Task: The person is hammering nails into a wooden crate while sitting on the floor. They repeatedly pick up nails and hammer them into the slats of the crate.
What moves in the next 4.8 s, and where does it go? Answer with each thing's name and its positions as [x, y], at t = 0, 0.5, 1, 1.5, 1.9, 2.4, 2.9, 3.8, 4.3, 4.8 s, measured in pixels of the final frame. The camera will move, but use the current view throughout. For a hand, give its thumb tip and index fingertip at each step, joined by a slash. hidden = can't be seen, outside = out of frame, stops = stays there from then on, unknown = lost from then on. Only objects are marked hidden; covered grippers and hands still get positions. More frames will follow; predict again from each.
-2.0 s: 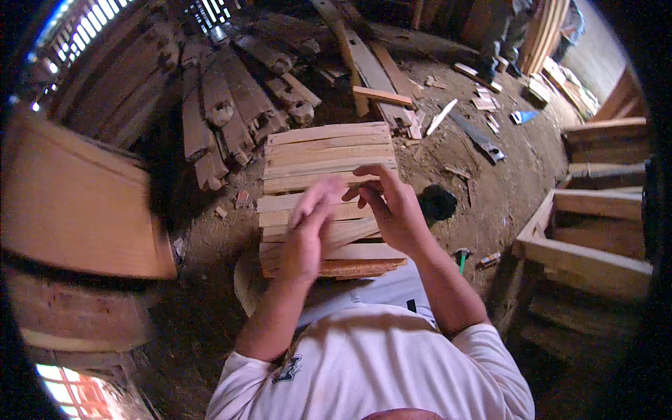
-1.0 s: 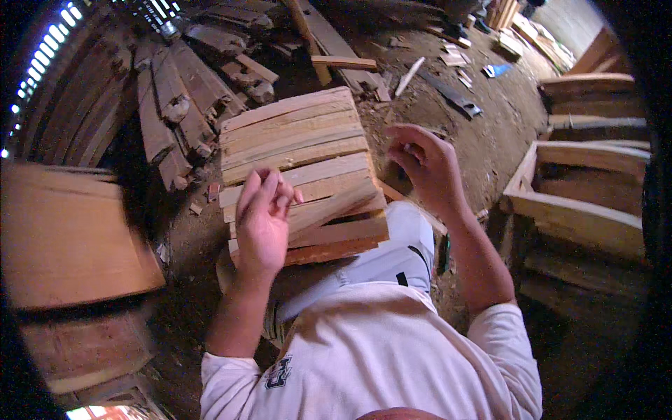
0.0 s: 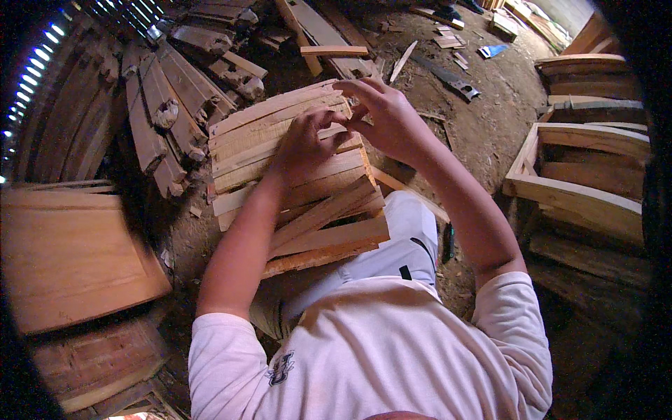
green-handled claw hammer: [448, 233] [448, 233] [448, 233] [448, 233] [452, 209] [449, 171] [459, 138] [403, 138] [401, 130] [405, 137]
small metal nail: [345, 123] [347, 124] [354, 127] [348, 130] [350, 130] [350, 134] [357, 134] stops
left hand: [351, 135]/[343, 122] [352, 137]/[344, 127] [358, 135]/[352, 130] [346, 140]/[341, 134] [350, 140]/[343, 135] [353, 141]/[345, 134] [354, 142]/[349, 136] [351, 138]/[345, 135] [353, 140]/[348, 135] [355, 141]/[350, 133]
right hand: [349, 121]/[335, 84] [352, 123]/[337, 87] [458, 203]/[460, 198] [447, 252]/[459, 246] [446, 244]/[454, 237] [463, 210]/[460, 218] [463, 196]/[462, 180] [443, 180]/[439, 155] [445, 177]/[442, 153] [447, 182]/[444, 155]

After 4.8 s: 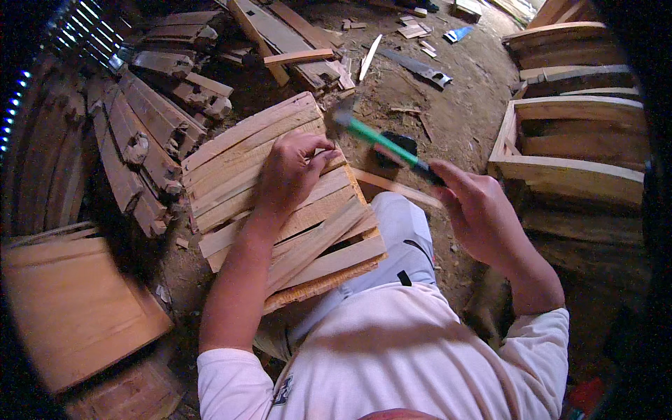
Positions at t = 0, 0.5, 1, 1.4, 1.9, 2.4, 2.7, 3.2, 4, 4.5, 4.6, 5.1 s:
green-handled claw hammer: [387, 146] [407, 113] [385, 156] [397, 148] [402, 131] [402, 146] [415, 116] [386, 150] [469, 113] [376, 179] [423, 103] [409, 157]
left hand: [335, 156]/[329, 149] [338, 157]/[330, 150] [335, 156]/[331, 149] [314, 153]/[310, 111] [317, 162]/[307, 111] [319, 163]/[311, 114] [319, 164]/[309, 111] [297, 143]/[301, 104] [292, 144]/[292, 103] [288, 142]/[288, 102] [285, 141]/[284, 102] [289, 134]/[288, 99]
right hand: [440, 190]/[433, 162] [449, 184]/[443, 158] [442, 196]/[437, 172] [445, 199]/[440, 177] [450, 190]/[444, 164] [449, 201]/[442, 175] [449, 192]/[446, 163] [443, 200]/[438, 176] [461, 187]/[468, 175] [435, 213]/[443, 205] [458, 188]/[463, 188] [442, 207]/[451, 204]

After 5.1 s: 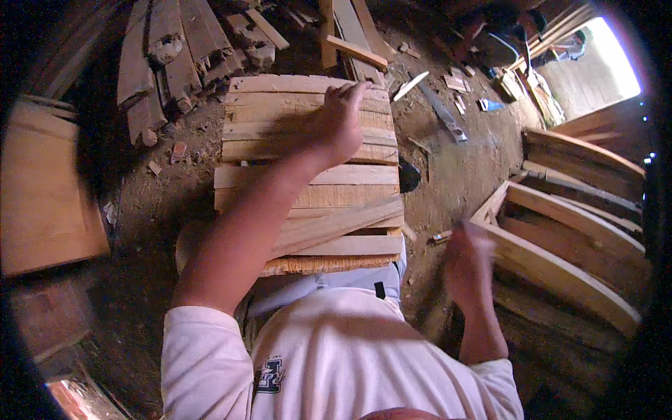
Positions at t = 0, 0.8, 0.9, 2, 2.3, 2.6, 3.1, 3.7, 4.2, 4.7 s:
green-handled claw hammer: [452, 184] [426, 194] [439, 191] [364, 196] [321, 179] [329, 169] [328, 170] [324, 175] stops
left hand: [348, 112]/[367, 83] [353, 106]/[351, 77] [351, 105]/[350, 79] [181, 134]/[184, 105] [178, 150]/[187, 128] [198, 138]/[209, 119] [231, 134]/[227, 123] [219, 132]/[219, 111] [223, 131]/[228, 123] [235, 133]/[238, 117]
right hand: [450, 235]/[456, 236] [443, 231]/[450, 234] [447, 233]/[453, 236] [400, 250]/[396, 217] [365, 234]/[355, 197] [366, 222]/[360, 192] [366, 222]/[357, 192] [365, 228]/[353, 196] [360, 228]/[352, 195] [356, 228]/[351, 197]

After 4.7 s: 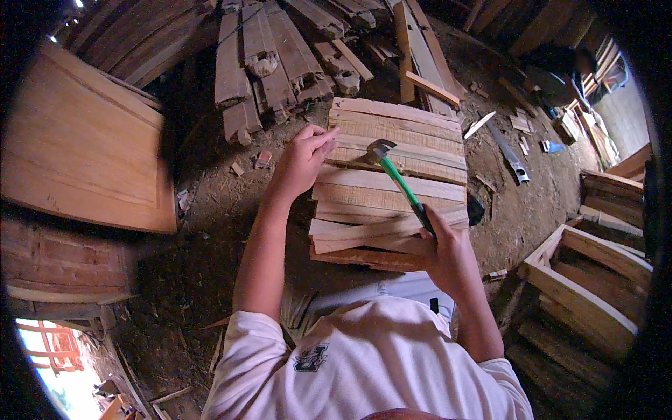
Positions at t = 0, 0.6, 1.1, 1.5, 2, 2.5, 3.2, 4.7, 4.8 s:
green-handled claw hammer: [403, 187] [403, 185] [403, 185] [404, 185] [374, 157] [392, 117] [393, 123] [410, 173] [405, 173]
left hand: [335, 143]/[338, 130] [325, 140]/[324, 126] [330, 147]/[332, 140] [332, 145]/[329, 143] [337, 145]/[338, 144] [339, 144]/[340, 143] [340, 146]/[341, 145] [323, 148]/[327, 140] [323, 146]/[326, 140]

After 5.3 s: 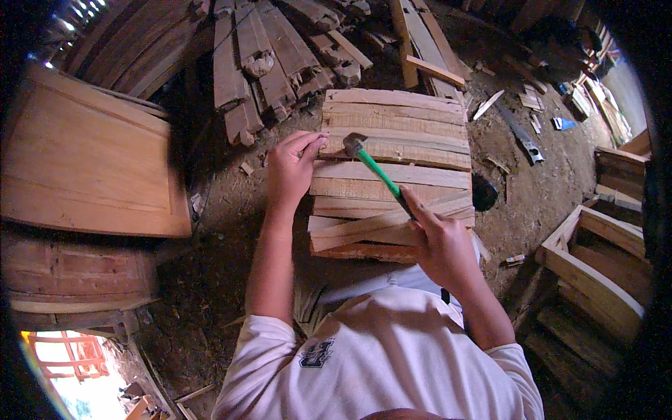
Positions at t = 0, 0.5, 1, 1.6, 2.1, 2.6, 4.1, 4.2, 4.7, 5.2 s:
green-handled claw hammer: [382, 176] [381, 176] [381, 175] [381, 175] [381, 176] [387, 170] [359, 151] [355, 132] [394, 135] [387, 144]
left hand: [321, 140]/[322, 134] [322, 139]/[321, 134] [322, 139]/[323, 133] [323, 140]/[320, 134] [323, 140]/[321, 135] [329, 138]/[322, 141] [331, 141]/[328, 132] [330, 140]/[328, 130] [326, 138]/[316, 116] [405, 211]/[364, 157]
right hand: [416, 235]/[409, 187] [419, 234]/[404, 186] [419, 234]/[406, 186] [417, 231]/[405, 185] [412, 231]/[408, 185] [420, 224]/[409, 185] [405, 203]/[387, 162] [401, 200]/[384, 153] [428, 206]/[419, 156] [427, 200]/[416, 159]

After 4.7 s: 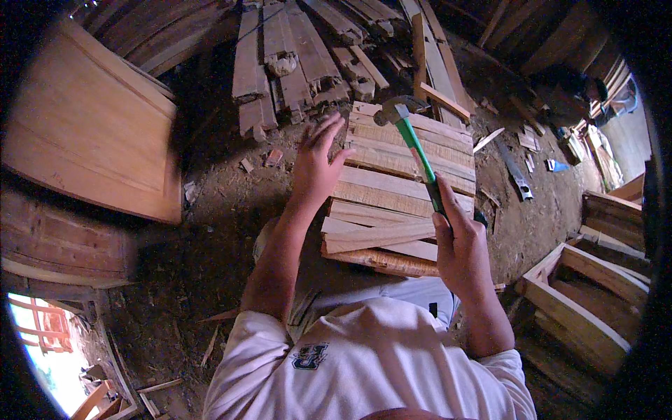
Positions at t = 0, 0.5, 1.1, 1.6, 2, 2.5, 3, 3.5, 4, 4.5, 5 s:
green-handled claw hammer: [419, 154] [410, 161] [406, 132] [387, 155] [406, 129] [389, 160] [402, 126] [388, 161] [407, 134] [397, 152] [449, 123]
left hand: [348, 146]/[343, 124] [414, 226]/[382, 170] [415, 225]/[384, 167] [414, 224]/[386, 169] [416, 224]/[386, 170] [418, 225]/[387, 170] [417, 223]/[386, 168] [418, 225]/[388, 169] [418, 226]/[386, 175] [416, 232]/[386, 191] [416, 230]/[388, 189]
right hand: [439, 222]/[439, 176] [438, 217]/[434, 179] [435, 202]/[425, 160] [432, 208]/[415, 170] [441, 195]/[430, 154] [433, 209]/[416, 176] [436, 196]/[424, 151] [434, 207]/[415, 174] [434, 200]/[425, 159] [436, 197]/[425, 161] [448, 190]/[444, 154]

